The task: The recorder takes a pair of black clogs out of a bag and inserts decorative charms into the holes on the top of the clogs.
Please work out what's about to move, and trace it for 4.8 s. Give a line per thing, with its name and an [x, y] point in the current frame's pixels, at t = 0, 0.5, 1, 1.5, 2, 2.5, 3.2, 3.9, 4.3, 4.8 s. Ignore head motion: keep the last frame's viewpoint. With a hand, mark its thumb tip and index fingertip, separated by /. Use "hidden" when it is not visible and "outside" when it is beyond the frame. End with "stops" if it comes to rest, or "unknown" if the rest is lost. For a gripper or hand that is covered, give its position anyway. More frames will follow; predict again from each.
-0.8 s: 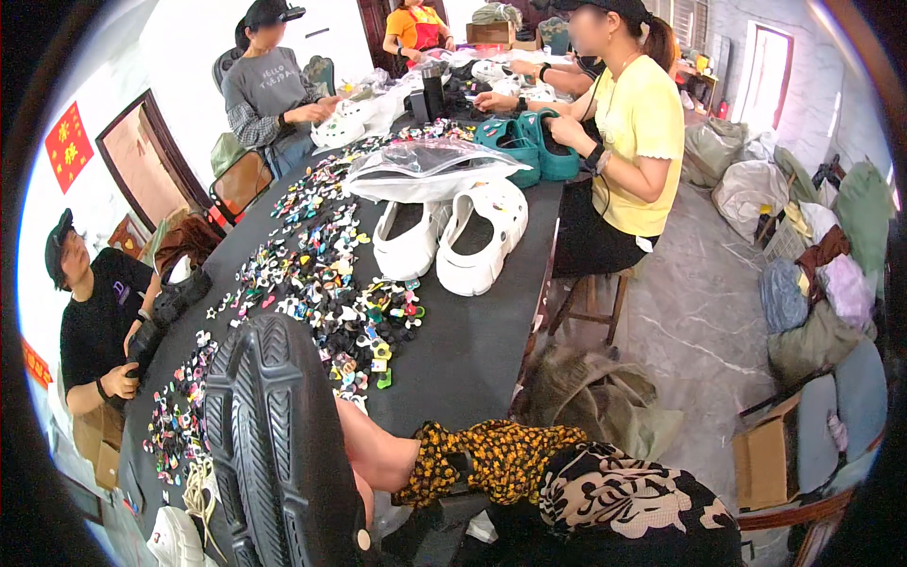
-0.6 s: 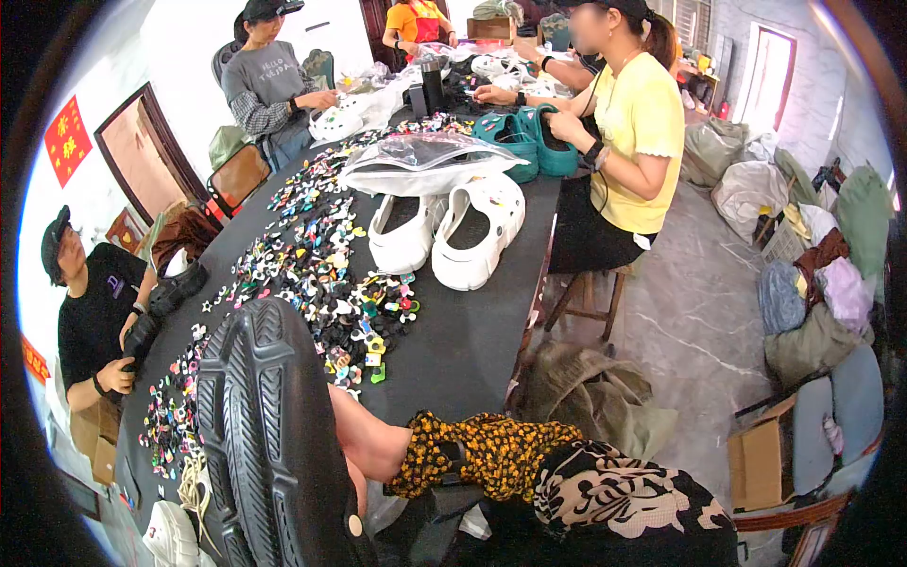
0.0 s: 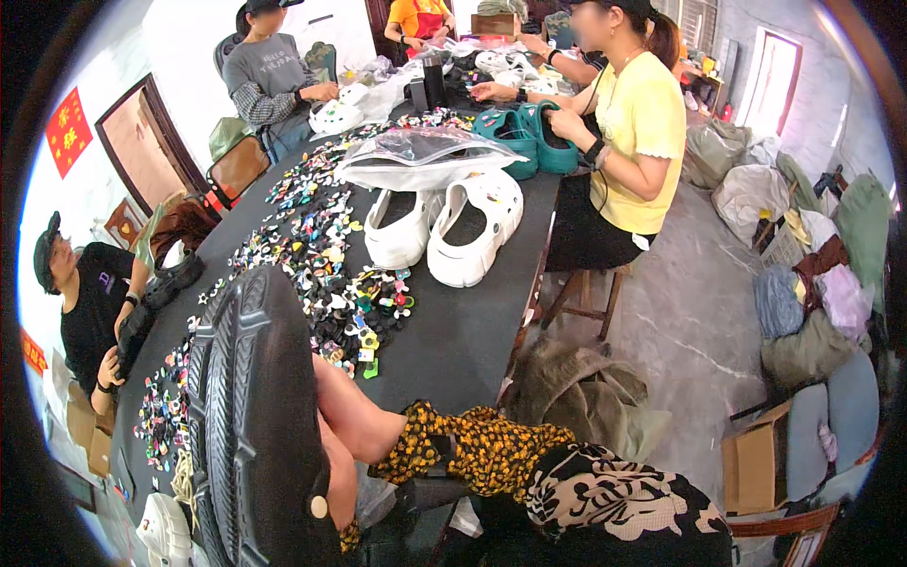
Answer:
black clog with daisy and red charms: [258, 422] [260, 402] [259, 390] [240, 349] [215, 385] [215, 438] [209, 457] [180, 493] [170, 498] [170, 482]
left hand: [341, 374]/[310, 362] [323, 359]/[307, 345] [333, 339]/[319, 329] [292, 324]/[283, 320] [200, 374]/[200, 358] [188, 430]/[196, 417] [182, 458]/[188, 440] [180, 519]/[170, 485] [170, 547]/[160, 512] [160, 519]/[160, 486]
right hand: [289, 351]/[264, 371] [321, 334]/[289, 345] [327, 315]/[301, 320] [317, 312]/[331, 329] [299, 323]/[294, 342] [309, 344]/[310, 343] [254, 429]/[244, 418] [226, 504]/[249, 510] [229, 528]/[240, 528] [224, 507]/[237, 520]

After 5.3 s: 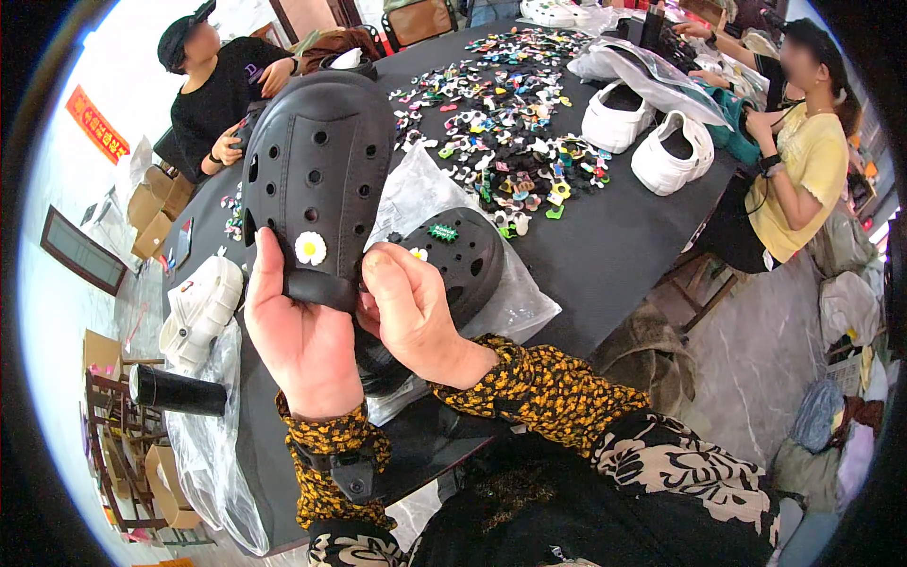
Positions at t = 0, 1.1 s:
left hand: [255, 237]/[286, 197] [333, 232]/[338, 221]
right hand: [370, 254]/[361, 290] [381, 236]/[372, 261]

